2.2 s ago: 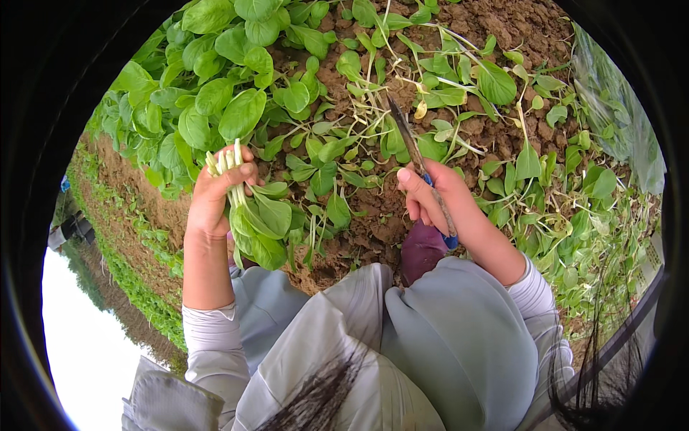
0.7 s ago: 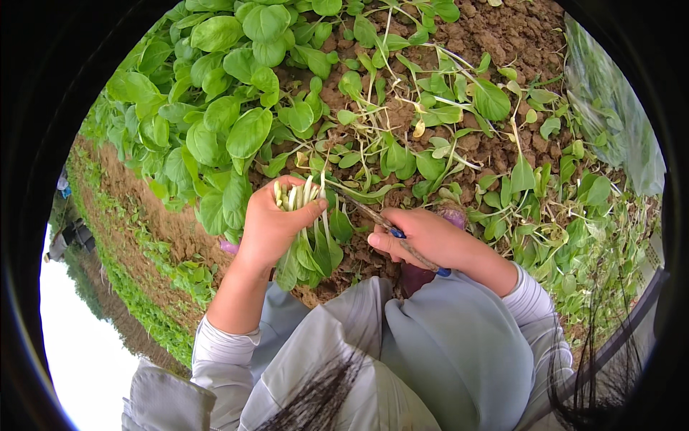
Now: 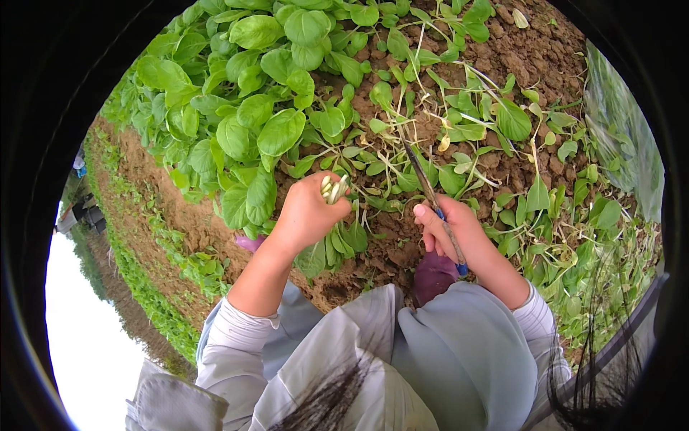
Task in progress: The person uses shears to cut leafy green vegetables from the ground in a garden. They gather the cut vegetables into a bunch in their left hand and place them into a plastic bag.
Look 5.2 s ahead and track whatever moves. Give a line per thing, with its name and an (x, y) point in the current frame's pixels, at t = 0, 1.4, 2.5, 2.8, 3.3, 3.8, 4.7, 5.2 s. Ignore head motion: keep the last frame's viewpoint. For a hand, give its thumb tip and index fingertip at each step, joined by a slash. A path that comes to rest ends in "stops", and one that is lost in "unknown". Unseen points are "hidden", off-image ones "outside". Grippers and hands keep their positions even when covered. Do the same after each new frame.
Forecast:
blue-handled shears: (433, 203) (422, 215) (426, 221) (425, 225) (454, 184) (457, 183) (531, 118) (500, 128)
bunch of leafy greens: (329, 226) (233, 195) (336, 226) (336, 223) (319, 206) (325, 210) (325, 207) (306, 186)
left hand: (343, 201)/(340, 190) (248, 168)/(245, 160) (358, 195)/(349, 181) (365, 204)/(357, 186) (291, 163)/(301, 134) (306, 173)/(312, 146) (301, 155)/(323, 119) (271, 138)/(290, 118)
right hand: (413, 209)/(421, 224) (403, 226)/(414, 230) (406, 233)/(419, 231) (405, 237)/(420, 231) (434, 184)/(430, 190) (428, 184)/(429, 182) (505, 107)/(509, 106) (474, 126)/(474, 126)

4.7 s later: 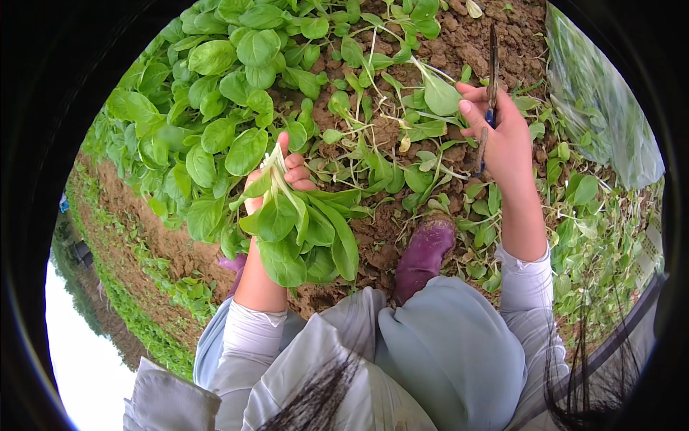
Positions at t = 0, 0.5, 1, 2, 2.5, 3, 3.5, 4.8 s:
blue-handled shears: (491, 106) (460, 121) (399, 85) hidden (621, 77) (532, 128) (388, 205) (375, 224)
bunch of leafy greens: (295, 221) (276, 202) (300, 162) hidden hidden hidden hidden hidden
bunch of leafy greens: hidden hidden hidden hidden hidden hidden (212, 219) (205, 191)
left hand: (265, 172)/(284, 135) (237, 159)/(253, 137) (251, 129)/(256, 121) (213, 140)/(252, 110) (232, 253)/(234, 242) (239, 201)/(238, 193) (237, 216)/(237, 211) (241, 178)/(242, 163)
right hand: (463, 99)/(468, 97) (431, 122)/(432, 123) (344, 110)/(347, 73) unknown

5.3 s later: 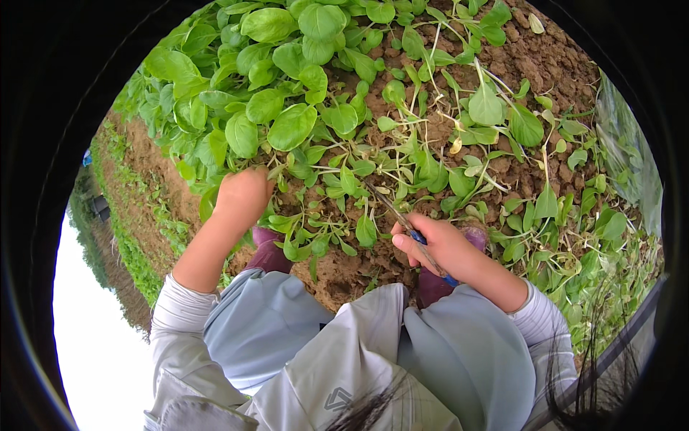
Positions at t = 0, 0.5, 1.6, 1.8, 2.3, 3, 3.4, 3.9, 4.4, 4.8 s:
blue-handled shears: (410, 230) (404, 233) (427, 205) (421, 214) (402, 239) (425, 207) (423, 209) (424, 212) (414, 246) (414, 240)
bunch of leafy greens: (224, 189) (319, 238) (277, 185) (302, 204) (297, 233) (348, 232) (357, 241) (361, 237) (329, 246) (329, 246)
left hand: (268, 187)/(263, 182) (348, 203)/(359, 198) (317, 180)/(321, 172) (318, 196)/(312, 191) (331, 213)/(330, 209) (379, 213)/(351, 218) (374, 212)/(363, 223) (369, 202)/(368, 207) (356, 219)/(354, 217) (361, 218)/(359, 212)
right hand: (393, 241)/(398, 238) (387, 245)/(396, 238) (409, 210)/(410, 215) (403, 219)/(408, 227) (387, 249)/(404, 257) (409, 212)/(410, 217) (406, 216)/(408, 221) (406, 218)/(409, 224) (400, 254)/(423, 264) (400, 249)/(421, 259)

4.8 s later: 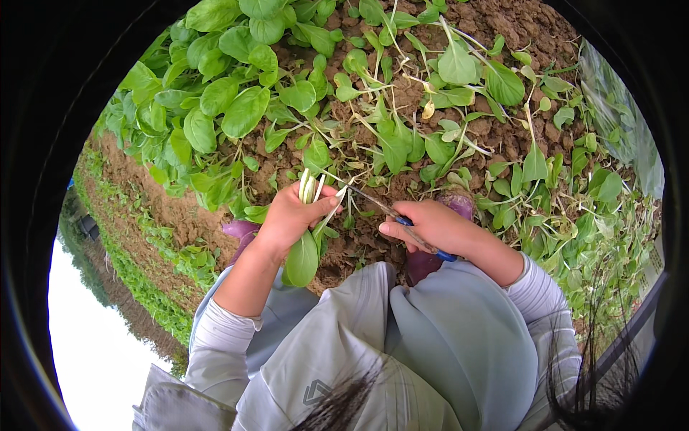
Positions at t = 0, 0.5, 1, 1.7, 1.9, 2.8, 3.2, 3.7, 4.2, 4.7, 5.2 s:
blue-handled shears: (395, 215) (439, 187) (421, 184) (405, 204) (395, 213) (403, 193) (400, 196) (398, 197) (401, 184) (409, 188) (415, 183)
bunch of leafy greens: (306, 232) (335, 220) (298, 165) (280, 188) (274, 199) (276, 167) (261, 109) (216, 105) (268, 164) (310, 172) (323, 177)
left hand: (336, 198)/(334, 192) (364, 182)/(354, 184) (319, 147)/(298, 146) (306, 164)/(292, 162) (307, 173)/(297, 170) (293, 147)/(280, 137) (314, 97)/(323, 83) (269, 86)/(269, 87) (310, 127)/(308, 122) (355, 131)/(347, 125) (364, 144)/(355, 135)
right hand: (380, 227)/(405, 234) (417, 192)/(427, 204) (404, 192)/(408, 196) (386, 216)/(397, 218) (378, 224)/(392, 231) (387, 202)/(393, 213) (384, 207)/(392, 214) (384, 208)/(390, 214) (383, 192)/(391, 192) (392, 198)/(406, 198) (396, 189)/(406, 193)

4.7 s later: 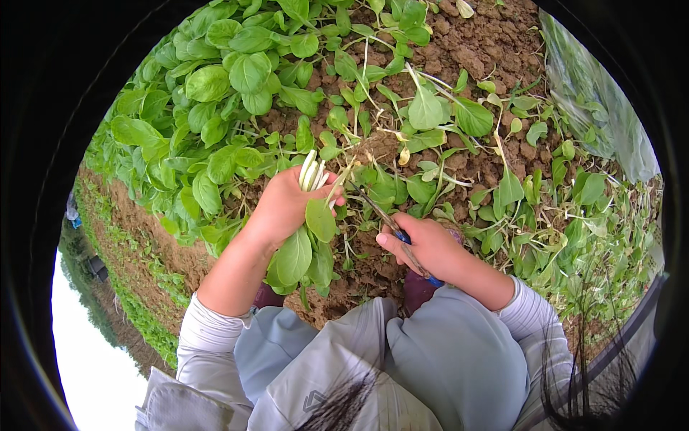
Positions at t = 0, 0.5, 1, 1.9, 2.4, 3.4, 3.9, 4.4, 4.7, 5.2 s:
blue-handled shears: (395, 228) (400, 224) (409, 208) (393, 231) (378, 240) (391, 225) (397, 225) (380, 238) (384, 234) (406, 208)
bunch of leafy greens: (305, 224) (317, 227) (221, 160) (239, 217) (282, 260) (214, 170) (226, 175) (278, 235) (298, 236) (287, 266)
left hand: (340, 185)/(333, 180) (349, 195)/(342, 187) (271, 141)/(266, 136) (268, 193)/(266, 190) (311, 236)/(312, 224) (246, 144)/(247, 138) (243, 156)/(237, 154) (306, 195)/(306, 193) (332, 205)/(329, 201) (314, 252)/(318, 225)
right hand: (379, 240)/(395, 237) (383, 231)/(394, 233) (395, 212)/(392, 225) (380, 236)/(379, 246) (367, 247)/(368, 262) (376, 232)/(382, 236) (378, 234)/(384, 238) (364, 250)/(367, 254) (368, 241)/(371, 248) (392, 211)/(387, 227)

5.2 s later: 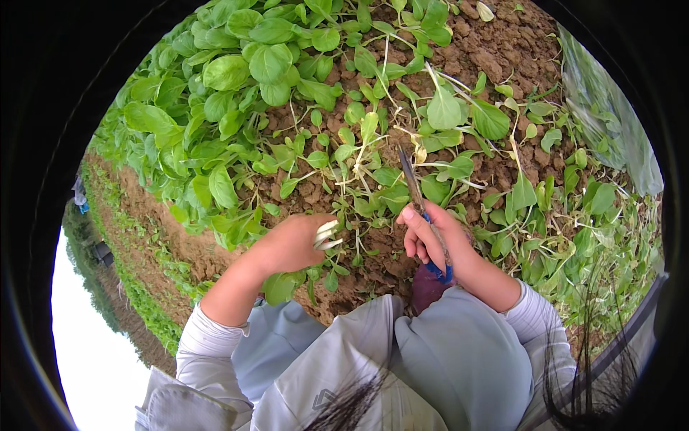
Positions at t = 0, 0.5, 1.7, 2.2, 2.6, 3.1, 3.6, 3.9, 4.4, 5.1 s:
blue-handled shears: (421, 207) (412, 216) (396, 235) (392, 230) (400, 224) (399, 231) (390, 249) (385, 251) (389, 248) (390, 247)
bunch of leafy greens: (298, 259) (271, 176) (295, 226) (303, 237) (265, 260) (291, 268) (264, 266) (282, 262) (293, 259) (313, 256)
left hand: (326, 246)/(332, 219) (287, 165)/(279, 160) (327, 201)/(322, 193) (329, 212)/(323, 206) (279, 236)/(284, 236) (309, 253)/(295, 255) (288, 241)/(285, 239) (307, 238)/(304, 235) (322, 240)/(325, 226) (344, 229)/(339, 229)
right hand: (407, 209)/(401, 225) (397, 220)/(396, 231) (379, 248)/(391, 248) (375, 238)/(385, 248) (383, 231)/(389, 240) (381, 241)/(389, 247) (373, 262)/(387, 264) (368, 262)/(386, 270) (370, 261)/(390, 257) (374, 257)/(391, 252)

